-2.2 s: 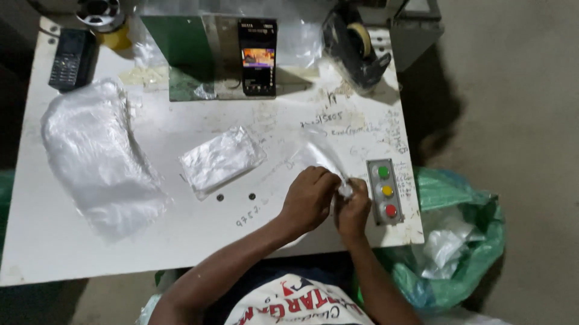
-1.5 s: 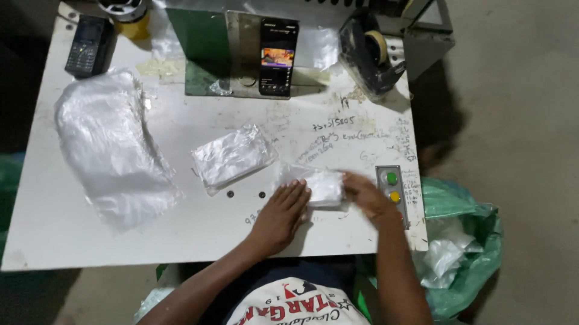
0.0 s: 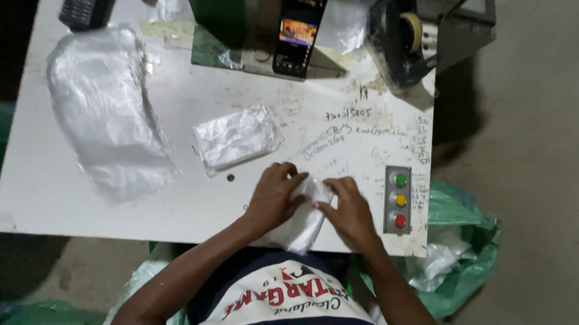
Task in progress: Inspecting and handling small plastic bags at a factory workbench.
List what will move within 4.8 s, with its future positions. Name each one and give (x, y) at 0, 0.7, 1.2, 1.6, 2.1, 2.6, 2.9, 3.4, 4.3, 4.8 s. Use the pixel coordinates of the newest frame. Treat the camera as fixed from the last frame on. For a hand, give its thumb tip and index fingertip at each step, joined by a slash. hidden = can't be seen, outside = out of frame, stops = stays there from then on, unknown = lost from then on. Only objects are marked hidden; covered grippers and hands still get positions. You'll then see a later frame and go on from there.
small packet of folded plastic bags: (303, 215) (291, 227) (269, 164) (276, 159) (291, 166) (339, 160) (344, 160) stops
small packet of folded plastic bags: (237, 139) (237, 139) (237, 139) (237, 139) (237, 139) (238, 145) (281, 203) (276, 224) (244, 159) (261, 159)
left hand: (305, 198)/(306, 177) (285, 207)/(279, 209) (261, 181)/(265, 174) (283, 177)/(282, 174) (305, 178)/(305, 178) (252, 156)/(251, 150) (261, 186)/(267, 186) (267, 201)/(270, 195) (242, 175)/(239, 170) (273, 177)/(275, 178)
right hand: (315, 206)/(322, 184) (298, 209)/(307, 215) (460, 51)/(446, 51) (427, 77)/(430, 84) (308, 169)/(316, 183) (349, 166)/(357, 152) (282, 210)/(290, 199) (285, 198)/(280, 188) (438, 37)/(414, 64) (411, 116)/(407, 116)

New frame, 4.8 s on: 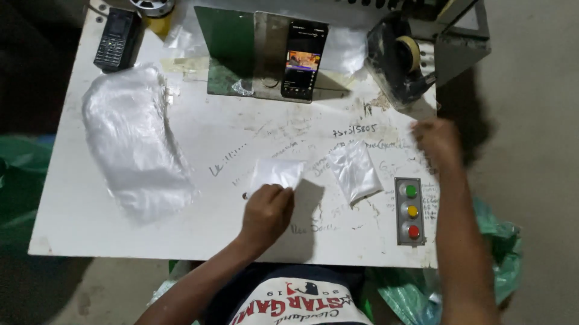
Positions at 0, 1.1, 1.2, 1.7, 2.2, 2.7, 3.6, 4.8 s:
small packet of folded plastic bags: (355, 173) (373, 193) (436, 217) hidden hidden hidden hidden hidden
small packet of folded plastic bags: (277, 177) (378, 181) (451, 208) hidden hidden hidden hidden hidden
bundle of small clear plastic bags: (187, 34) (187, 34) (187, 34) (187, 34) (187, 34) (187, 34) (172, 49) (289, 181)
bundle of small clear plastic bags: (346, 51) (346, 51) (346, 51) (346, 51) (346, 51) (346, 51) (363, 111) (368, 137)
left hand: (289, 194)/(290, 194) (309, 197)/(306, 185) (305, 197)/(305, 185) (286, 177)/(280, 179) (288, 182)/(280, 184) (154, 50)/(174, 73) (173, 71)/(163, 67) (277, 190)/(269, 189)
right hand: (418, 129)/(414, 128) (370, 199)/(378, 183) (441, 243)/(438, 216) (408, 186)/(420, 178) (310, 70)/(315, 76) (356, 74)/(369, 78) (357, 145)/(369, 113) (305, 208)/(319, 167)

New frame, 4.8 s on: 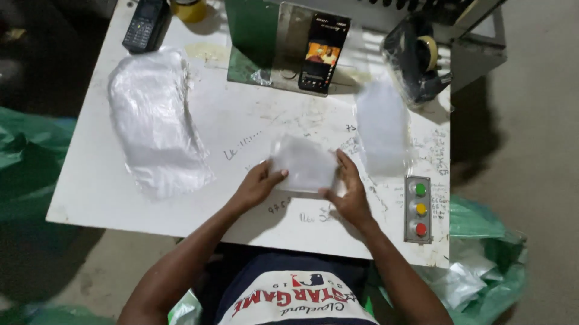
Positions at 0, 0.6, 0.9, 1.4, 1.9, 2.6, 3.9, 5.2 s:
bundle of small clear plastic bags: (304, 165) (294, 173) (298, 184) (335, 199) (323, 189) (324, 188) (287, 177) (294, 224)
single clear plastic wrapper bag: hidden hidden hidden (176, 149) (308, 186) (310, 190) (281, 177) (294, 224)
left hand: (292, 172)/(283, 173) (290, 169)/(286, 166) (243, 166)/(234, 152) (228, 167)/(232, 162) (287, 168)/(297, 171) (298, 184)/(293, 185) (293, 180)/(294, 162) (288, 206)/(287, 196)
right hand: (318, 192)/(333, 154) (295, 183)/(299, 171) (294, 193)/(298, 172) (339, 198)/(344, 184) (339, 208)/(328, 193) (320, 198)/(325, 182) (323, 174)/(316, 162) (301, 200)/(298, 195)

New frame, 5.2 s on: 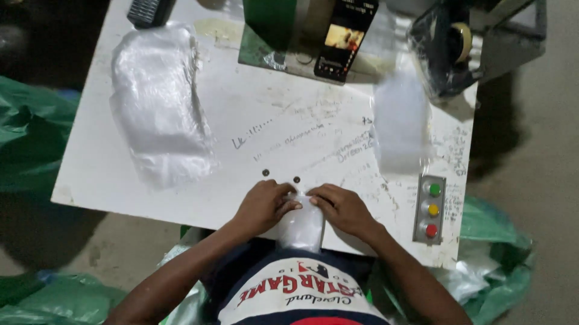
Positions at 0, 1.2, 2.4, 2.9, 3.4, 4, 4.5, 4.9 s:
bundle of small clear plastic bags: (302, 221) (288, 154) (264, 127) stops
bundle of small clear plastic bags: (401, 124) (401, 124) (389, 128) (370, 153) (350, 165) (329, 171) (348, 180) (380, 197)
single clear plastic wrapper bag: (302, 221) (288, 154) (264, 127) stops
single clear plastic wrapper bag: hidden hidden hidden hidden hidden hidden (159, 122) (274, 161)
left hand: (297, 201)/(296, 191) (294, 168)/(291, 165) (257, 143)/(242, 124) (367, 172)/(347, 173) (329, 172)/(317, 180) (332, 172)/(326, 161) (175, 152)/(164, 152) (267, 169)/(272, 162)
right hand: (311, 197)/(308, 191) (474, 85)/(473, 94) (389, 123)/(411, 114) (355, 173)/(359, 169) (353, 196)/(375, 170) (328, 183)/(337, 164) (346, 185)/(357, 166) (370, 198)/(378, 182)

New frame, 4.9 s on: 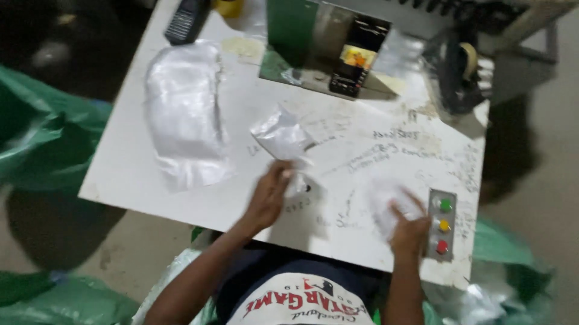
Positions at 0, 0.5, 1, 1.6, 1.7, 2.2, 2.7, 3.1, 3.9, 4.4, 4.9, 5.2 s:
bundle of small clear plastic bags: (394, 208) (371, 208) (368, 213) (384, 182) (374, 169) (360, 162) (344, 194) (353, 178) (335, 215) (334, 236) (333, 229) (329, 178)
single clear plastic wrapper bag: (291, 167) (368, 190) (360, 205) (375, 183) (369, 163) (358, 156) (339, 193) (353, 178) (335, 215) (334, 236) (334, 229) (329, 178)
left hand: (285, 174)/(289, 168) (343, 191)/(337, 183) (350, 193)/(342, 196) (360, 175)/(359, 174) (377, 176)/(378, 173) (376, 196)/(376, 194) (336, 216)/(342, 190) (335, 184)/(341, 155) (320, 186)/(317, 185) (332, 218)/(327, 212) (330, 215)/(324, 218) (324, 199)/(326, 193)
right hand: (383, 208)/(392, 193) (371, 223)/(366, 207) (367, 229)/(373, 198) (385, 191)/(394, 182) (376, 186)/(381, 176) (370, 187)/(364, 189) (383, 181)/(387, 176) (314, 159)/(333, 125) (356, 215)/(361, 200) (346, 217)/(347, 213) (390, 206)/(381, 195) (507, 73)/(484, 86)

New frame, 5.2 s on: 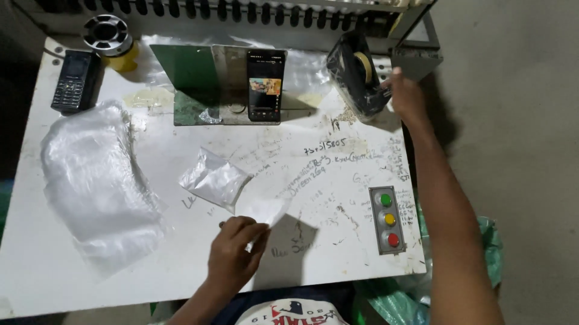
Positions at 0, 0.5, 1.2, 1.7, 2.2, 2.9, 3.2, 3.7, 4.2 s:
bundle of small clear plastic bags: (214, 179) (214, 179) (214, 179) (236, 192) (447, 258) hidden hidden hidden hidden
bundle of small clear plastic bags: (264, 211) (271, 206) (249, 206) (242, 197) (448, 264) hidden hidden hidden hidden
single clear plastic wrapper bag: (214, 179) (214, 179) (214, 179) (236, 192) (447, 258) hidden hidden hidden hidden
single clear plastic wrapper bag: (264, 211) (271, 206) (249, 206) (242, 197) (448, 264) hidden hidden hidden hidden
left hand: (265, 234)/(265, 227) (283, 226)/(283, 223) (225, 201)/(228, 198) unknown
right hand: (396, 72)/(384, 84) (388, 118)/(389, 122) (255, 210)/(258, 191) (252, 214)/(255, 191) (433, 273)/(447, 276) (261, 168)/(263, 165) (270, 161)/(272, 159) (271, 161)/(273, 156) (337, 105)/(347, 104)

